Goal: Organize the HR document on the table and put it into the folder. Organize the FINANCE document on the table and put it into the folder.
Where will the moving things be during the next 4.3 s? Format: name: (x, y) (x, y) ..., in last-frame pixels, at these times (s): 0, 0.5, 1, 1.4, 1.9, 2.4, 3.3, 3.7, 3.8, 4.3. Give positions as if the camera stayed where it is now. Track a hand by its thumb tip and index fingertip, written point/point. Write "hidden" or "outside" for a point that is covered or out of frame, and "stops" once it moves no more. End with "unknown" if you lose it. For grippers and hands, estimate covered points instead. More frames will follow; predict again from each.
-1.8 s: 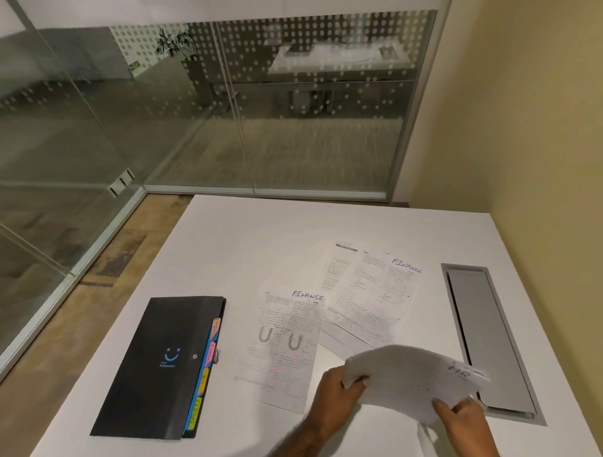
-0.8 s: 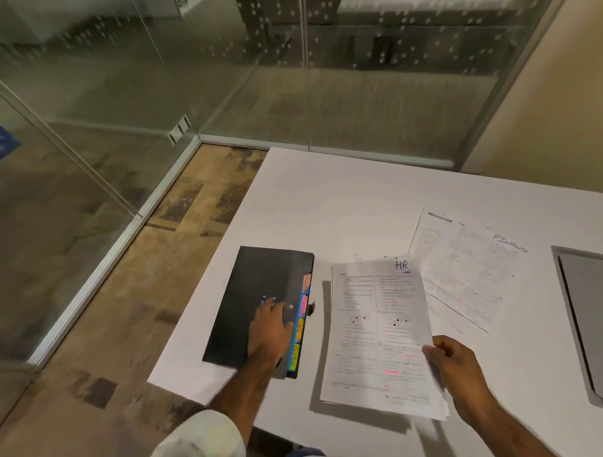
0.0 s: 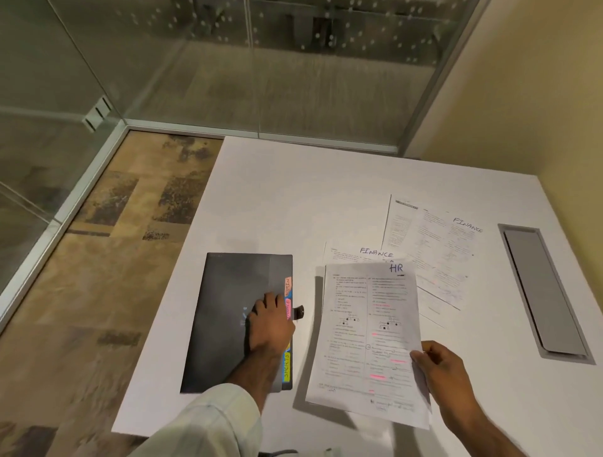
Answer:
black expanding folder with smiley logo: (237, 319) (245, 319) (250, 316) (249, 311) (253, 312) (247, 309) (257, 310) (252, 315) (254, 316) (252, 309)
stack of papers labeled HR: (369, 337) (372, 337) (359, 276) (321, 307) (351, 237) (308, 309) (292, 302) hidden hidden hidden
left hand: (288, 320)/(278, 304) (282, 310)/(275, 302) (282, 292)/(277, 298) (275, 289)/(269, 294) (273, 286)/(267, 292) (276, 283)/(270, 287) (289, 283)/(283, 283) (302, 300)/(293, 288) (317, 298)/(306, 282) (408, 334)/(406, 300)
right hand: (416, 357)/(409, 359) (418, 354)/(413, 357) (398, 303)/(392, 300) (359, 321)/(350, 321) (386, 269)/(379, 265) (345, 325)/(339, 331) (291, 314)/(294, 318) (351, 337)/(352, 341) (375, 347)/(374, 351) (431, 349)/(440, 339)

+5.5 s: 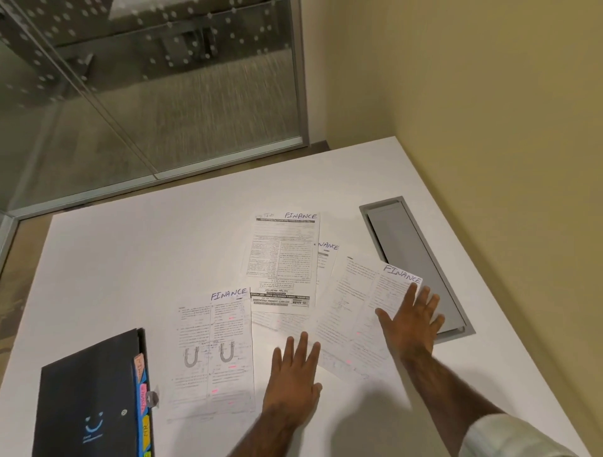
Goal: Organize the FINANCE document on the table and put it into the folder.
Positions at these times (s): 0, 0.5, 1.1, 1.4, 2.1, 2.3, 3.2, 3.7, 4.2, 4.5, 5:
FINANCE sheet with U-shaped diagrams: (210, 358) (210, 358) (210, 358) (213, 353) (226, 343) (268, 349) (283, 314) (302, 316) (344, 312) (344, 308) (332, 295)
FINANCE sheet with two text columns and line diagrams: (363, 318) (361, 316) (321, 345) (317, 354) (319, 358) (317, 370) (340, 298) (345, 306) hidden hidden hidden
FINANCE sheet with black bands and barcode: (285, 261) (285, 261) (285, 261) (285, 261) (285, 261) (285, 261) (285, 261) (285, 261) (286, 259) (284, 259) (252, 243)
left hand: (317, 379)/(314, 338) (318, 378)/(315, 339) (286, 345)/(297, 340) (258, 371)/(234, 349) (221, 369)/(224, 362) (265, 377)/(263, 366) (240, 344)/(239, 331) (253, 327)/(259, 322) (265, 288)/(232, 283) (254, 292)/(240, 288) (195, 281)/(200, 276)
right hand: (379, 309)/(416, 288) (378, 304)/(393, 292) (348, 325)/(340, 308) (351, 345)/(340, 329) (354, 340)/(341, 335) (331, 345)/(321, 340) (314, 327)/(308, 316) (336, 315)/(329, 308) (374, 304)/(368, 297) (376, 303)/(367, 293) (363, 293)/(356, 284)

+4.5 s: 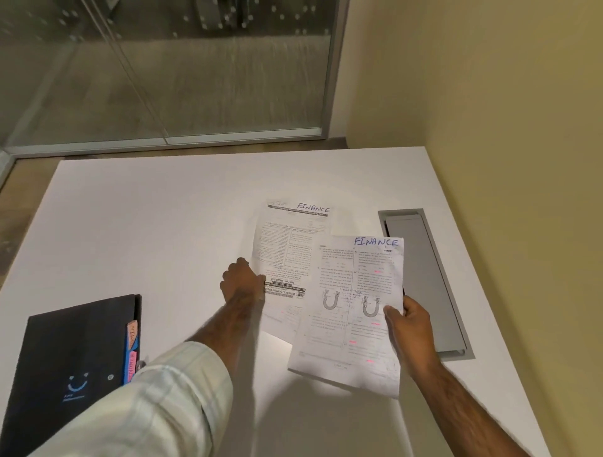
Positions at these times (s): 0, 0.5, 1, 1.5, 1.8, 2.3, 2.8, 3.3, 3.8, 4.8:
FINANCE sheet with U-shaped diagrams: (351, 311) (341, 297) (328, 291) (337, 289) (355, 302) hidden hidden hidden hidden hidden
FINANCE sheet with black bands and barcode: (290, 250) (263, 229) (226, 225) (272, 261) (290, 277) (253, 293) (200, 319) (201, 319) (237, 324) (279, 209)
FINANCE sheet with gray header and pink highlights: (280, 320) (280, 320) (280, 320) (280, 320) (280, 320) (280, 320) (305, 285) (320, 310) (315, 371) (246, 374)
left hand: (261, 278)/(247, 272) (206, 258)/(212, 253) (160, 264)/(167, 257) (207, 276)/(215, 272) (241, 275)/(240, 274) (227, 310)/(234, 297) (181, 338)/(183, 323) (183, 341)/(187, 321) (209, 310)/(227, 305) (238, 308)/(243, 296)
right hand: (387, 312)/(379, 301) (375, 300)/(369, 289) (362, 296)/(355, 287) (347, 287)/(343, 274) (335, 279)/(334, 269) (330, 264)/(331, 269) (327, 268)/(345, 245) (365, 266)/(363, 252) (404, 245)/(406, 226) (317, 302)/(310, 280)

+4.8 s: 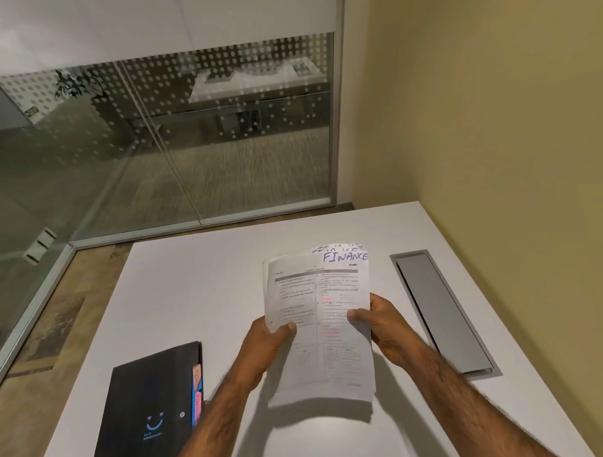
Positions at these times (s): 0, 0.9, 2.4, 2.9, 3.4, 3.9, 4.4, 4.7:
black expanding folder with smiley logo: (149, 418) (149, 418) (149, 418) (147, 435) (152, 431) (152, 427) (145, 423) (144, 422)
FINANCE sheet with gray header and pink highlights: (320, 325) (330, 334) (271, 360) (245, 395) (243, 408) (239, 389) (221, 333) (202, 378)
left hand: (294, 324)/(296, 316) (302, 344)/(306, 334) (205, 361)/(215, 365) (198, 417)/(176, 389) (197, 391)/(176, 377) (186, 388)/(187, 388) (163, 376)/(162, 377) (167, 375)/(164, 376)
right hand: (351, 316)/(343, 300) (361, 336)/(349, 321) (309, 356)/(310, 359) (287, 392)/(286, 398) (288, 409)/(285, 412) (284, 389)/(279, 391) (258, 344)/(252, 346) (242, 377)/(235, 379)

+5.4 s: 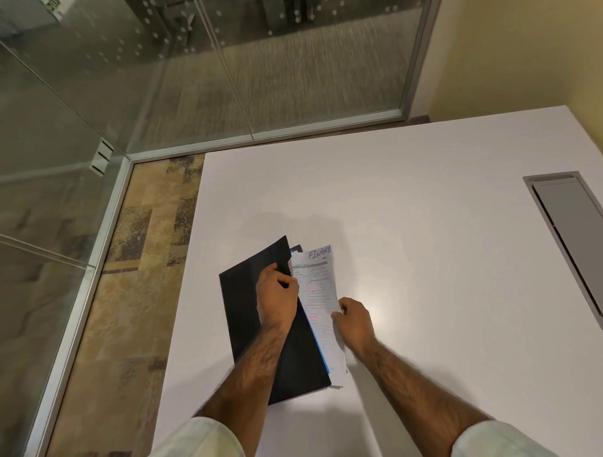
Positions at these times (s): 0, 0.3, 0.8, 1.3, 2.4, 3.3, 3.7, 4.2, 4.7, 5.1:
FINANCE sheet with gray header and pink highlights: (318, 309) (323, 308) (314, 305) (311, 297) hidden hidden hidden hidden hidden hidden
left hand: (294, 279)/(294, 285) (294, 276)/(292, 282) (300, 278)/(295, 280) (299, 274)/(287, 268) (305, 272)/(302, 277) (272, 333)/(250, 315) (293, 329)/(275, 303) stops
right hand: (335, 314)/(335, 319) (356, 306)/(350, 308) (318, 305)/(318, 308) (310, 304)/(308, 303) (321, 298)/(322, 316) (337, 334)/(333, 333) (317, 326)/(325, 296) (307, 332)/(312, 301) (302, 332)/(310, 301) (298, 332)/(309, 301)

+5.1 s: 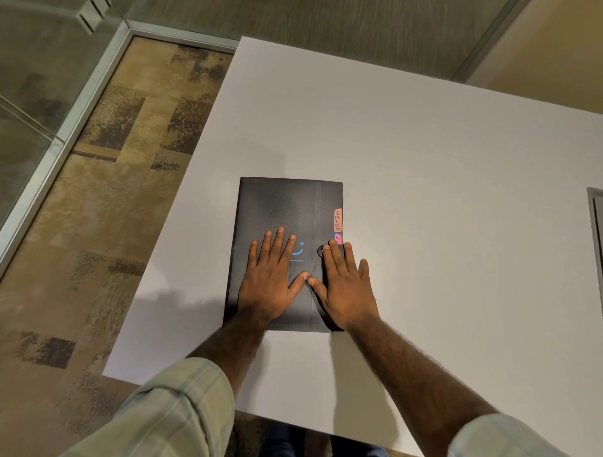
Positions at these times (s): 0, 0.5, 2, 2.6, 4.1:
black expanding folder with smiley logo: (286, 252) (287, 252) (304, 258) (457, 241) (480, 224)
left hand: (303, 272)/(288, 237) (303, 272)/(287, 236) (267, 262)/(257, 260) (405, 238)/(401, 225) (457, 231)/(449, 204)
right hand: (311, 276)/(329, 247) (308, 274)/(328, 247) (356, 263)/(361, 266) (517, 262)/(522, 265) (500, 255)/(514, 236)

